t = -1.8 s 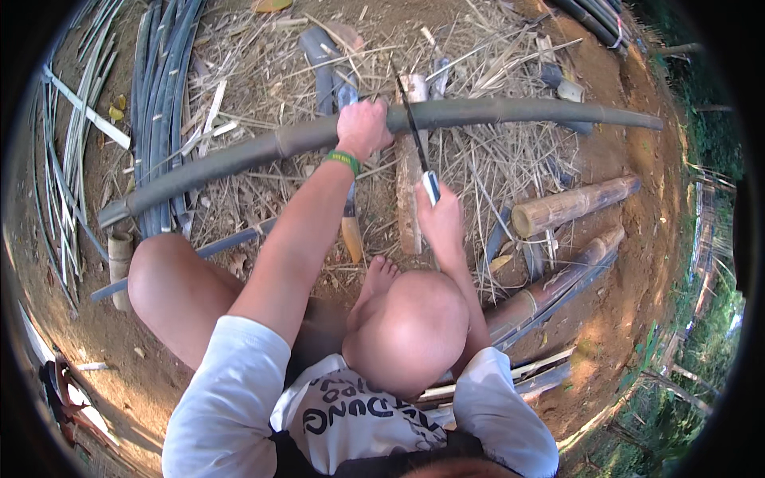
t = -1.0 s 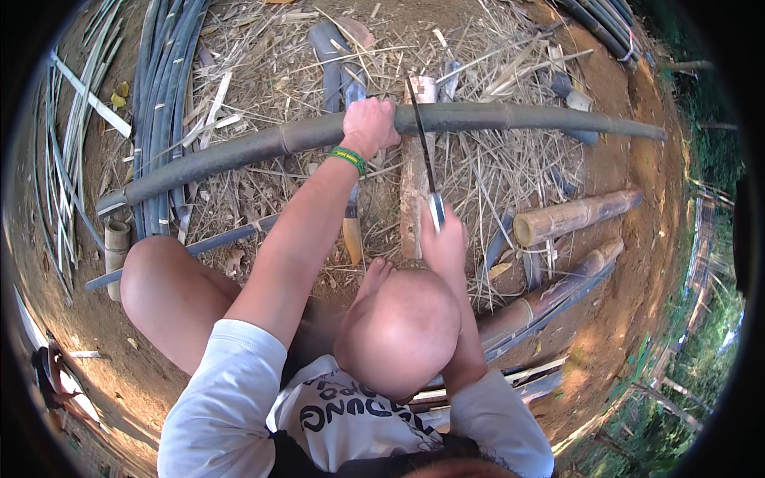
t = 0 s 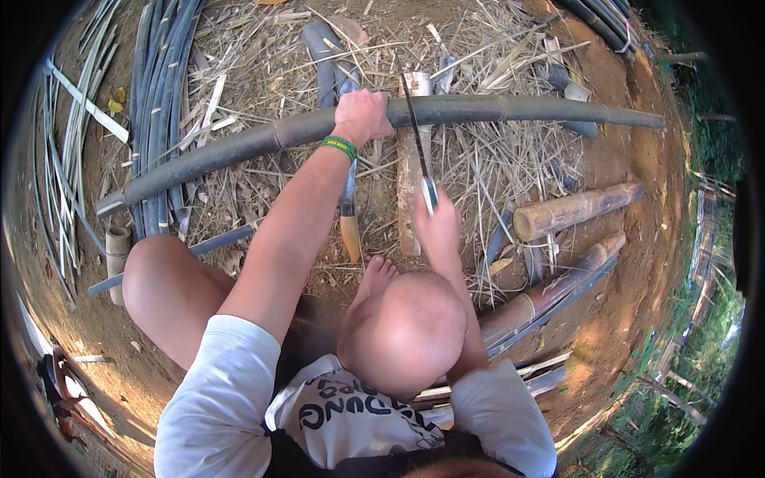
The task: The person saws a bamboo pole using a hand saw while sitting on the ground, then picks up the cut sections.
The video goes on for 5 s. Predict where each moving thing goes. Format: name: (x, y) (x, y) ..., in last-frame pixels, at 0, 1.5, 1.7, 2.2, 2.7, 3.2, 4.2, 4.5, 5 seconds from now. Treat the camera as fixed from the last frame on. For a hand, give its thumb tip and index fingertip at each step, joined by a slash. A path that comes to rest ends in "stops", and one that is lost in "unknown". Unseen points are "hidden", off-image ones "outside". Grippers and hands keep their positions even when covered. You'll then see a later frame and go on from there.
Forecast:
hand saw: (424, 171) (409, 117) (417, 120) (423, 179) (421, 195) (414, 176) (417, 186) (410, 110) (408, 112)
right hand: (417, 187)/(423, 190) (403, 133)/(411, 137) (410, 134)/(416, 136) (415, 197)/(420, 201) (414, 215)/(420, 216) (409, 194)/(413, 194) (411, 209)/(417, 208) (406, 126)/(412, 136) (403, 124)/(410, 131)

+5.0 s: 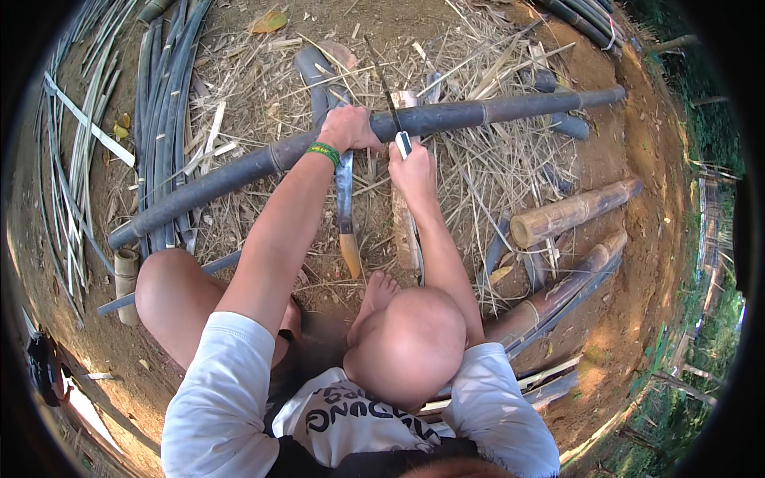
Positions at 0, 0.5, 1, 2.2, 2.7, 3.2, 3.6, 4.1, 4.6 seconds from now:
hand saw: (399, 131) (414, 184) (410, 186) (401, 129) (397, 119) (394, 133) (395, 112) (398, 146) (409, 182)
left hand: (377, 150)/(361, 125) (366, 137)/(362, 121) (366, 139)/(357, 121) (376, 141)/(364, 119) (375, 143)/(362, 120) (368, 146)/(355, 125) (373, 140)/(360, 119) (362, 140)/(355, 127) (363, 139)/(356, 121)
right hand: (395, 144)/(403, 150) (409, 204)/(415, 205) (404, 204)/(413, 208) (394, 139)/(404, 146) (392, 130)/(400, 137) (390, 148)/(398, 151) (388, 129)/(397, 135) (393, 161)/(401, 167) (406, 202)/(411, 208)

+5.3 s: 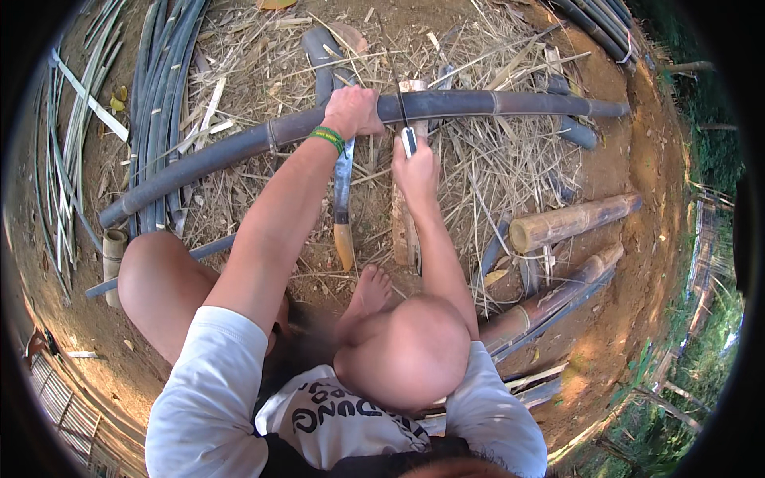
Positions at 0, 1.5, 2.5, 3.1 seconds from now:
hand saw: (405, 127) (421, 206) (409, 166) (448, 216)
dark bamboo pole with a pale stripe: (295, 125) (290, 132) (296, 139) (285, 161)
left hand: (377, 130)/(367, 103) (373, 133)/(361, 107) (368, 137)/(363, 117) (364, 151)/(363, 120)
right hand: (399, 139)/(408, 148) (412, 212)/(416, 217) (405, 181)/(412, 188) (443, 238)/(449, 237)

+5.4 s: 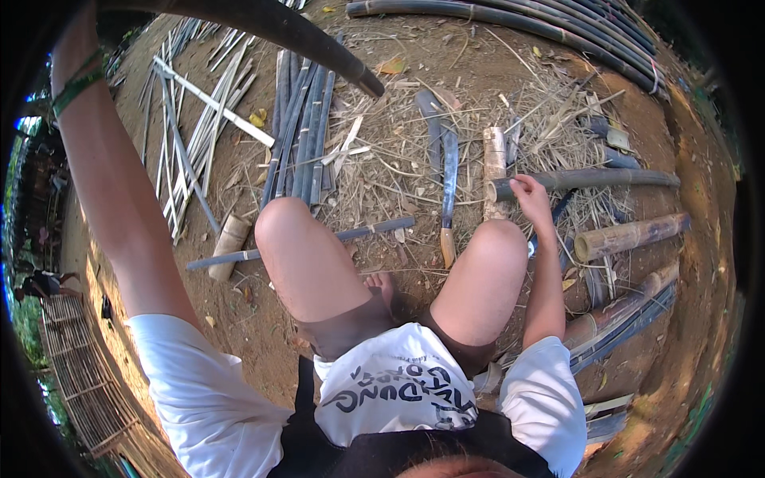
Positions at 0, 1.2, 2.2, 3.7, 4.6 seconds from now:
dark bamboo pole with a pale stripe: (269, 22) (322, 89) (322, 89) (356, 89) (493, 173)
green-brown bamboo section: (586, 179) (572, 169) (524, 181) (501, 180) (516, 167)
short pale wooden log: (494, 170) (494, 170) (491, 192) (490, 209) (490, 209)
right hand: (510, 182)/(515, 177) (508, 167)/(515, 178) (474, 251)/(500, 239) (534, 170)/(538, 184) (531, 168)/(528, 175)

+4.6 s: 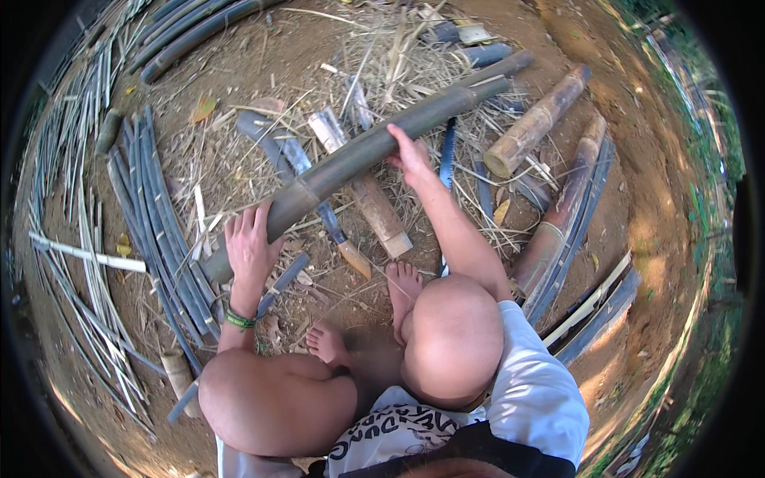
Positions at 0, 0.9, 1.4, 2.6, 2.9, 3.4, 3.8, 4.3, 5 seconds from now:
dark bamboo pole with a pale stripe: (347, 165) (364, 180) (362, 173) (366, 175) (364, 177) (380, 176) (406, 155) (417, 153) (387, 164)
green-brown bamboo section: (371, 137) (343, 165) (345, 161) (370, 146) (370, 145) (376, 141) (408, 124) (415, 124) (395, 134)
left hand: (278, 236)/(266, 202) (208, 261)/(223, 232) (215, 268)/(227, 236) (230, 263)/(213, 242) (223, 262)/(213, 245) (253, 217)/(227, 178) (348, 230)/(356, 166) (348, 226)/(358, 173) (325, 227)/(325, 180)
right hand: (389, 126)/(392, 133) (426, 125)/(431, 129) (427, 125)/(428, 128) (405, 140)/(403, 143) (404, 141)/(401, 145) (397, 151)/(398, 151) (395, 158)/(397, 156) (514, 95)/(502, 73) (499, 97)/(486, 73)

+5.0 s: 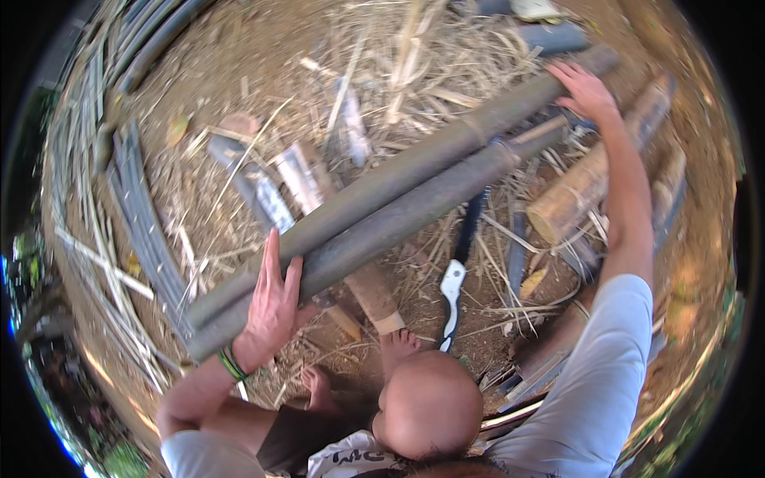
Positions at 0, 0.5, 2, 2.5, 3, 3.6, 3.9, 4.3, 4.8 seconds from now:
hand saw: (458, 261) (458, 261) (462, 258) (510, 275) (417, 282) (404, 295) (382, 260) (398, 285) (399, 283)
dark bamboo pole with a pale stripe: (382, 227) (252, 61) (204, 85) stops
green-brown bamboo section: (400, 173) (388, 190) (283, 227) (273, 236) (279, 233) (279, 235) stops
left hand: (302, 307)/(295, 258) (167, 185)/(151, 128) (335, 212)/(301, 193) (341, 209)/(303, 195) (350, 197)/(311, 187) (346, 201)/(310, 190) (346, 201)/(314, 194) stops
right hand: (565, 102)/(550, 64) (550, 135)/(539, 94) (451, 285)/(478, 267) (488, 292)/(497, 284) (417, 296)/(426, 286) (407, 308)/(420, 301) (386, 268)/(402, 264) (401, 296)/(415, 296) (400, 295)/(414, 294)

